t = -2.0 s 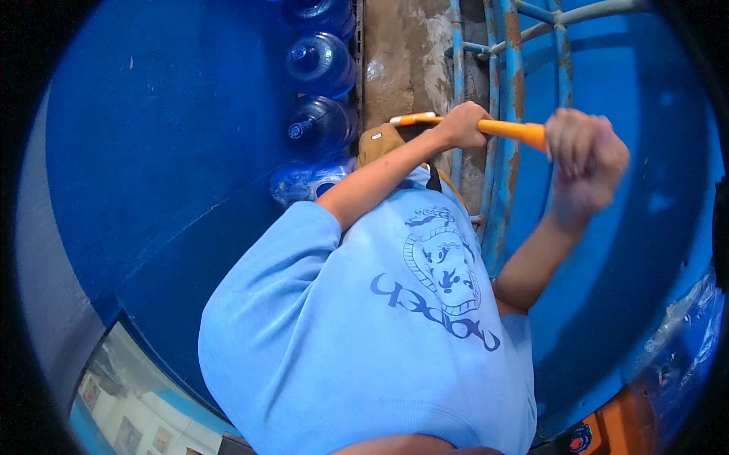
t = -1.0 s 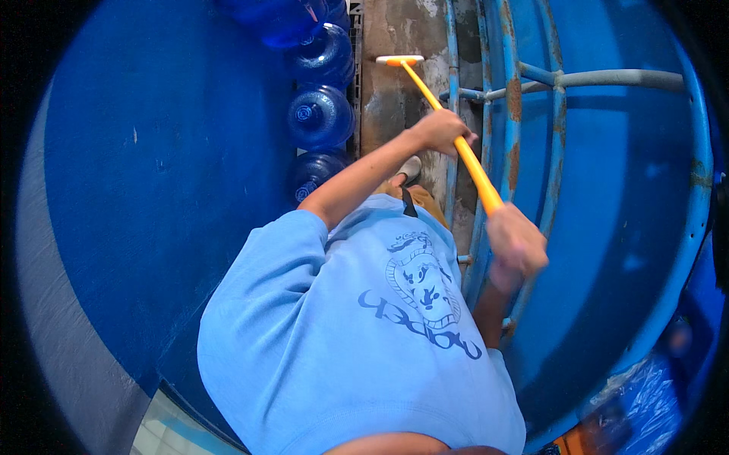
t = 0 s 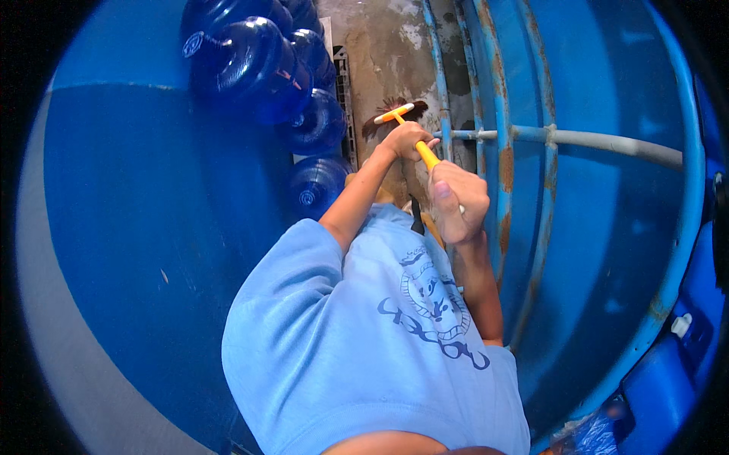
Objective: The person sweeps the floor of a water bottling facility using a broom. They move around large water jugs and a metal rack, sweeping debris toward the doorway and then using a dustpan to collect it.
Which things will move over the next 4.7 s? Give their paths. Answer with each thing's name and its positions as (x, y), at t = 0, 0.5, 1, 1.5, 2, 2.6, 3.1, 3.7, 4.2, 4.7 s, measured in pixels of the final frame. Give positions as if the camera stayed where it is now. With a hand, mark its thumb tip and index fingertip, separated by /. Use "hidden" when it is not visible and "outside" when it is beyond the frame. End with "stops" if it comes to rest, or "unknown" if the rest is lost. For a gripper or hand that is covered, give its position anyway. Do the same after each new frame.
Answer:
orange-handled broom: (417, 141) (438, 113) (440, 123) (385, 26) outside (438, 5) outside outside outside outside
left hand: (435, 145)/(419, 148) (450, 132)/(446, 131) (455, 143)/(437, 143) (401, 50)/(396, 47) (496, 35)/(475, 38) (459, 36)/(462, 37) outside outside outside outside
right hand: (431, 187)/(434, 201) (492, 186)/(482, 205) (481, 189)/(483, 206) (405, 51)/(401, 58) (604, 18)/(572, 16) outside outside unknown

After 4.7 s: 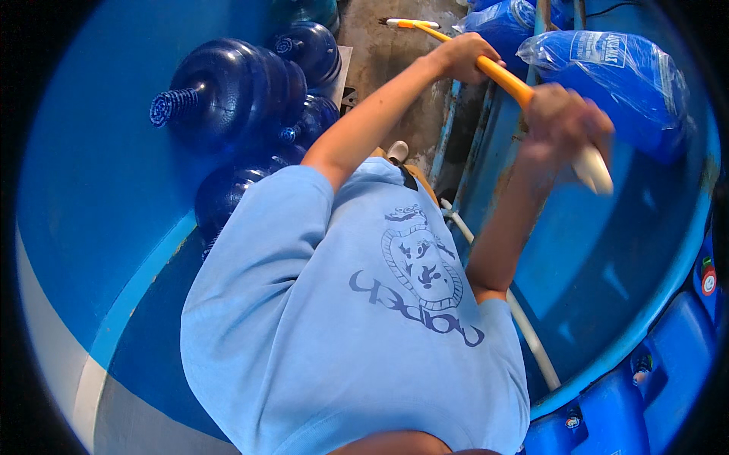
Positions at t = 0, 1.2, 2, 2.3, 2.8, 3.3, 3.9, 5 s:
orange-handled broom: (476, 59) (483, 28) (484, 14) outside outside (506, 80) (412, 196) (465, 70)
left hand: (495, 73)/(496, 71) (488, 43)/(478, 39) (481, 21)/(473, 29) outside/(449, 4) outside (478, 130)/(471, 125) (371, 227)/(373, 224) (444, 89)/(445, 87)
right hand: (576, 113)/(569, 120) (578, 39)/(568, 54) outside outside outside (630, 162)/(608, 169) (360, 307)/(379, 291) (489, 130)/(477, 128)

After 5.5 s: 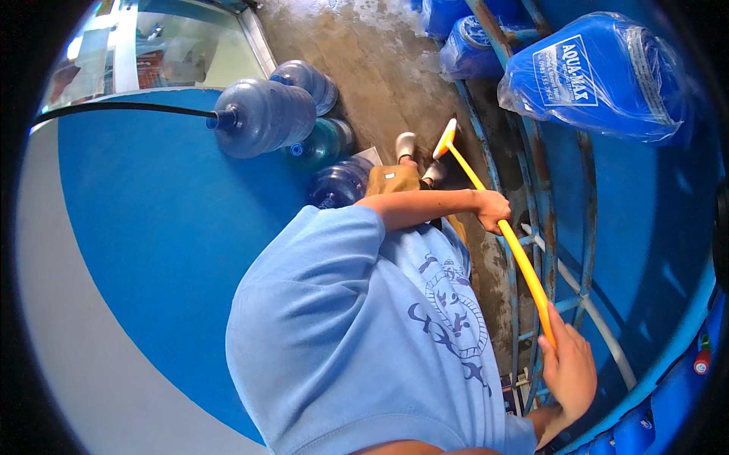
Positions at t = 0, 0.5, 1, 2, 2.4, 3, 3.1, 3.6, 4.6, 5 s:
orange-handled broom: (492, 207) (442, 139) (378, 68) (453, 128) (386, 60) outside outside outside outside outside
left hand: (497, 231)/(494, 221) (451, 155)/(451, 153) (390, 75)/(387, 67) (464, 153)/(470, 150) (407, 81)/(409, 79) (358, 13)/outside (354, 5)/outside (362, 14)/(348, 4) outside (252, 10)/(260, 12)
right hand: (544, 341)/(552, 305) (500, 210)/(495, 186) (397, 109)/(400, 96) (501, 237)/(495, 211) (402, 100)/(396, 75) outside outside (376, 2)/outside unknown

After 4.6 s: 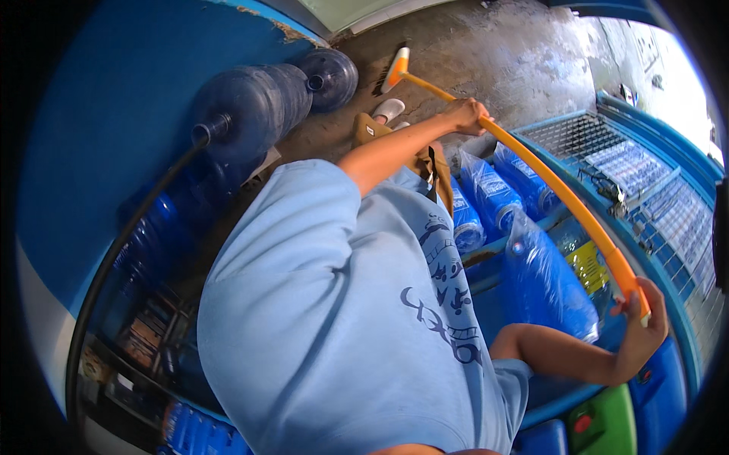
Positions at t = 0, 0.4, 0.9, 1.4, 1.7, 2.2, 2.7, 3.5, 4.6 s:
orange-handled broom: (487, 123) (461, 46) (509, 37) (525, 41) (470, 8) (509, 17) (599, 29) (637, 54) hidden
left hand: (492, 123)/(479, 122) (436, 44)/(430, 53) (475, 35)/(466, 41) (484, 46)/(477, 49) (432, 28)/(430, 27) (479, 31)/(479, 30) (564, 36)/(564, 32) (588, 48)/(581, 41) (643, 43)/(638, 41)
right hand: (636, 291)/(642, 278) (636, 44)/(625, 66) (624, 45)/(620, 66) (678, 75)/(670, 90) outside/(603, 2) (643, 22)/(639, 40) unknown

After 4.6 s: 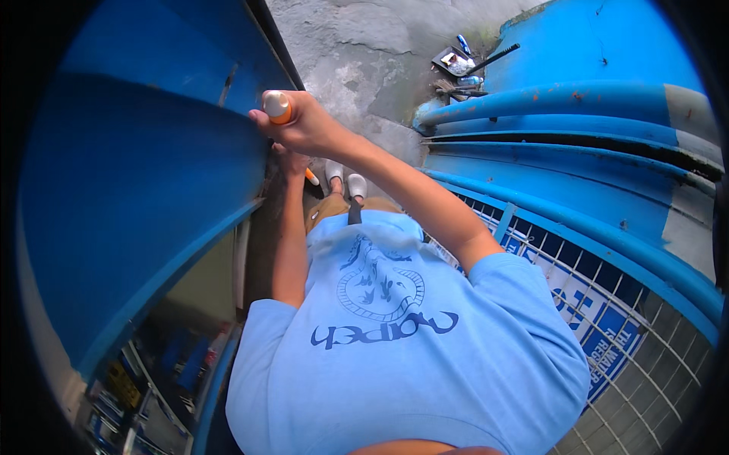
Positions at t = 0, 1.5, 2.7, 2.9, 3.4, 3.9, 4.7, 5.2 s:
orange-handled broom: (287, 136) (318, 119) (272, 249) (267, 249) (273, 225) (275, 282) (266, 268) (254, 259)
black long-handled dustpan: (456, 63) (454, 64) (336, 128) (335, 131) (324, 154) (317, 158) (315, 160) (313, 163)
left hand: (308, 136)/(304, 141) (304, 115)/(316, 130) (256, 261)/(272, 257) (251, 262)/(267, 256) (255, 228)/(273, 222) (265, 304)/(284, 299) (252, 277)/(269, 275) (238, 265)/(257, 266)
right hand: (250, 117)/(275, 124) (502, 60)/(507, 67) (352, 93)/(356, 92) (337, 107)/(340, 104) (330, 135)/(334, 136) (323, 135)/(329, 136) (322, 149)/(328, 149) (311, 134)/(313, 130)

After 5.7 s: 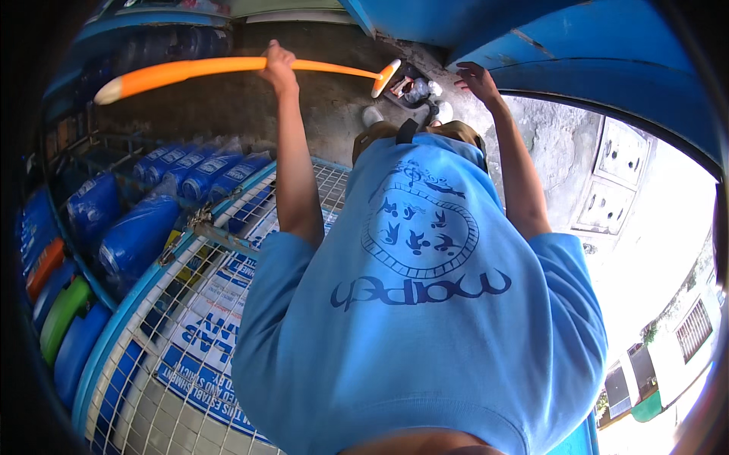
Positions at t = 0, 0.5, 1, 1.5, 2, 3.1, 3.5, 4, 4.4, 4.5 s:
orange-handled broom: (282, 64) (295, 66) (365, 45) (213, 115) (185, 112) (119, 130) (101, 131) (115, 131) (101, 126) (99, 129)
left hand: (274, 44)/(277, 66) (290, 40)/(289, 64) (376, 37)/(369, 47) (264, 97)/(263, 100) (227, 103)/(225, 98) (141, 116)/(141, 119) (126, 111)/(128, 118) (138, 118)/(139, 121) (129, 109)/(130, 111) (125, 116)/(127, 117)
right hand: (460, 72)/(455, 66) (477, 54)/(469, 44) outside (157, 126)/(180, 129) (154, 101)/(161, 107) (101, 145)/(101, 145) (66, 160)/(70, 159) (94, 149)/(95, 148) (74, 149)/(73, 148) (76, 151)/(75, 151)

